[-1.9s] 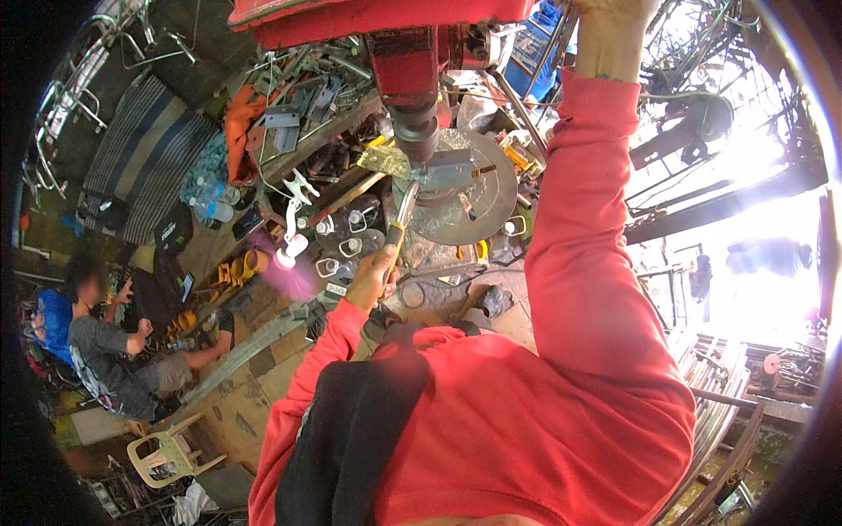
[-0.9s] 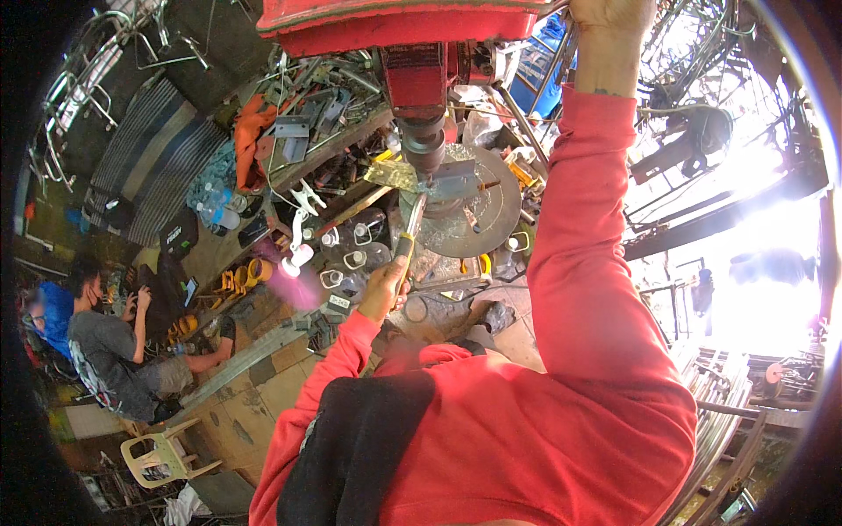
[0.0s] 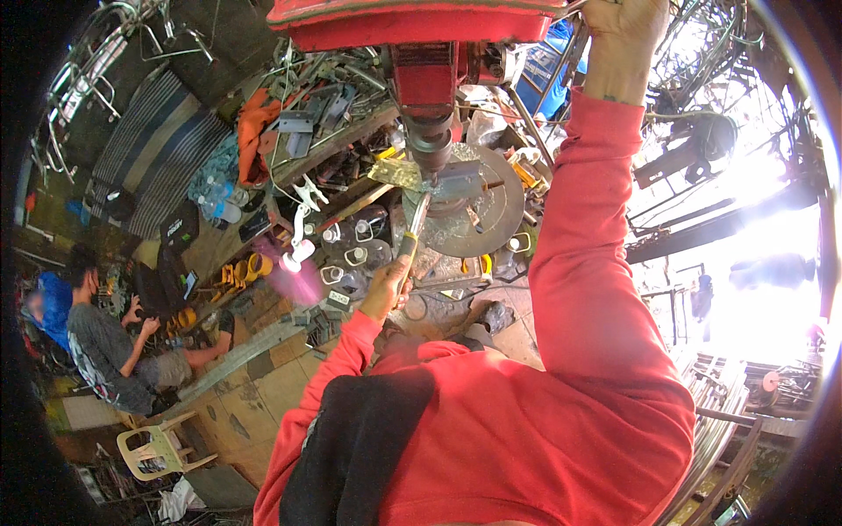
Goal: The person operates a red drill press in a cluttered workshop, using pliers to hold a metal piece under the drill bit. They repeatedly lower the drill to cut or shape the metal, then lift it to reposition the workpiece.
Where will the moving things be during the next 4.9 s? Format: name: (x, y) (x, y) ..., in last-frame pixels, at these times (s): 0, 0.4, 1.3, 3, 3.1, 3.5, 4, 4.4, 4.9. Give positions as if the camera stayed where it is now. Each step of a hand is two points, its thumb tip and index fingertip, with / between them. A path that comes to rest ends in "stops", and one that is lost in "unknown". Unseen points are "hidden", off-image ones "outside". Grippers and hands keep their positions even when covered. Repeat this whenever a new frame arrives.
left hand: (403, 255)/(409, 276) (398, 254)/(405, 274) (395, 254)/(402, 273) (418, 243)/(419, 272) stops

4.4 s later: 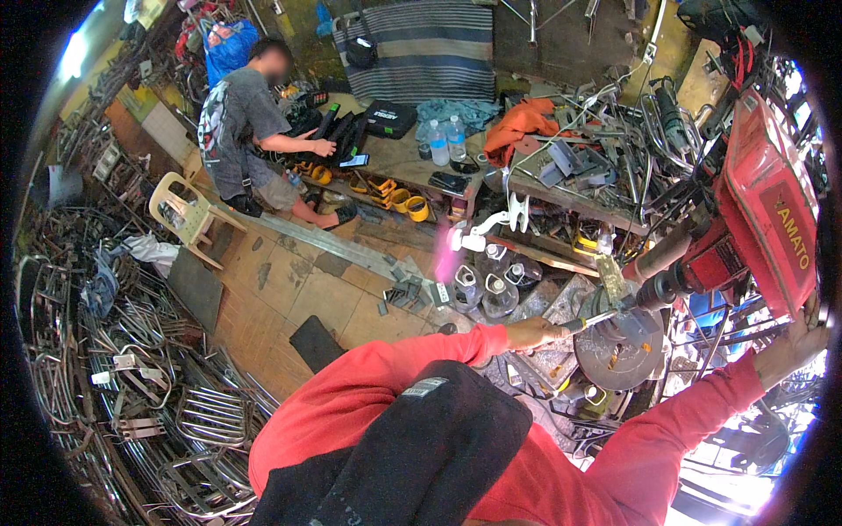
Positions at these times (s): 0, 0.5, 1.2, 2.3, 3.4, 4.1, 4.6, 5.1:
left hand: (569, 330)/(545, 350) (570, 330)/(547, 350) (568, 330)/(545, 350) (560, 330)/(558, 344) (552, 326)/(535, 341) (553, 339)/(538, 353) stops

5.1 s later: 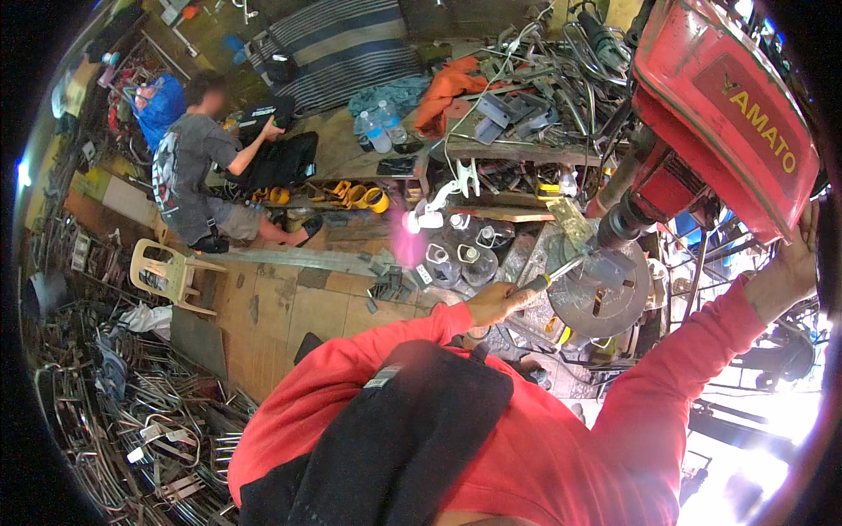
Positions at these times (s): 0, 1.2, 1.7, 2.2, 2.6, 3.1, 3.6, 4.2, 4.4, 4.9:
locking pliers with yellow-black grip: (546, 279) (534, 284) (532, 279) stops
left hand: (533, 296)/(517, 310) (521, 297)/(512, 315) (518, 293)/(508, 311) (517, 288)/(506, 305) (516, 284)/(505, 300) (513, 282)/(502, 298) (516, 292)/(506, 308) stops

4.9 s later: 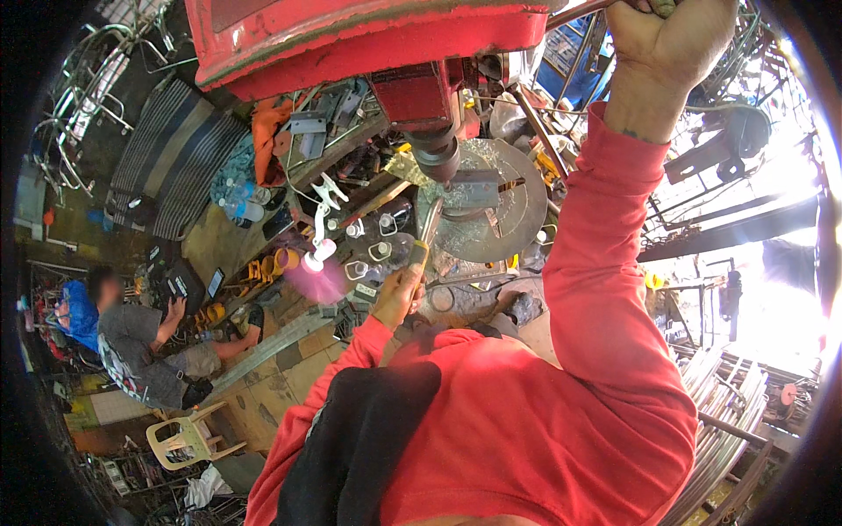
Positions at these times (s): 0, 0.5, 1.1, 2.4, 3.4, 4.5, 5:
drill press feed lever: (581, 11) (575, 14) (579, 15) (590, 16) (610, 19) (618, 25) (621, 30)

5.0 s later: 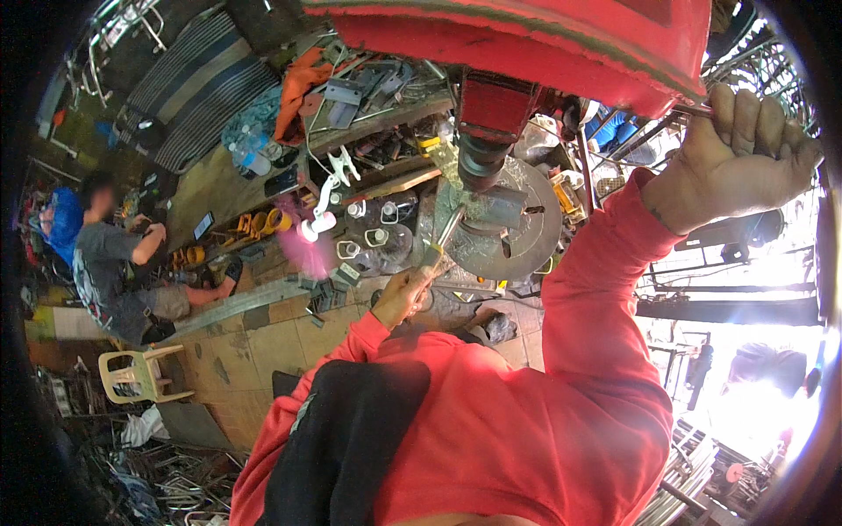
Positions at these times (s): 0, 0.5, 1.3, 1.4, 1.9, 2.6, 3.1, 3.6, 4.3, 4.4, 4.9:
locking pliers with yellow-black grip: (438, 246) (426, 231) (450, 238) (449, 234) (436, 223) (448, 233) (462, 237) (456, 234) (449, 230) stops
gray metal angle bracket: (496, 206) (483, 219) (496, 208) (496, 206) (489, 212) (498, 214) (499, 215) (495, 213) (493, 211) (491, 211) (487, 214)
left hand: (427, 270)/(428, 290) (411, 248)/(408, 271) (448, 287)/(444, 286) (448, 287)/(443, 287) (424, 276)/(421, 270) (437, 284)/(429, 280) (463, 289)/(459, 287) (456, 287)/(453, 282) (445, 283)/(440, 278) (438, 281)/(434, 277) (434, 282)/(430, 276)

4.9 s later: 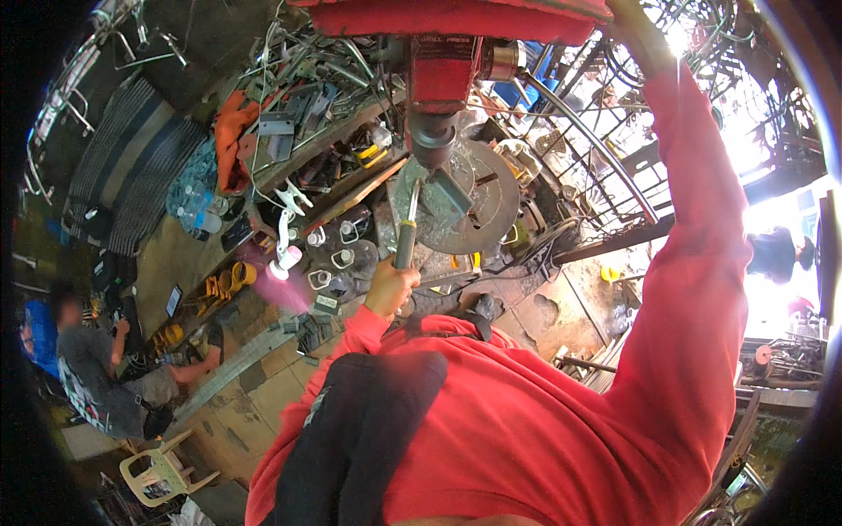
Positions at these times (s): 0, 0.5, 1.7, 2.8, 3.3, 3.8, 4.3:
locking pliers with yellow-black grip: (409, 224) (400, 224) (421, 246) (420, 272) (414, 279) (380, 277) (354, 293)
gray metal angle bracket: (445, 197) (440, 197) (468, 195) (451, 261) (449, 266) (417, 228) (402, 223)
drill press feed lever: hidden (612, 95) (622, 95) (591, 108) (592, 103) (584, 99) (621, 95)
left hand: (416, 277)/(410, 272) (404, 277)/(399, 272) (420, 278)/(399, 257) (436, 274)/(424, 267) (434, 279)/(419, 268) (389, 329)/(388, 300) (352, 300)/(380, 296)
right hand: outside (701, 97)/(634, 82) (713, 144)/(663, 116) (728, 188)/(703, 230) (730, 175)/(704, 204) (715, 167)/(696, 175) (396, 292)/(391, 301)

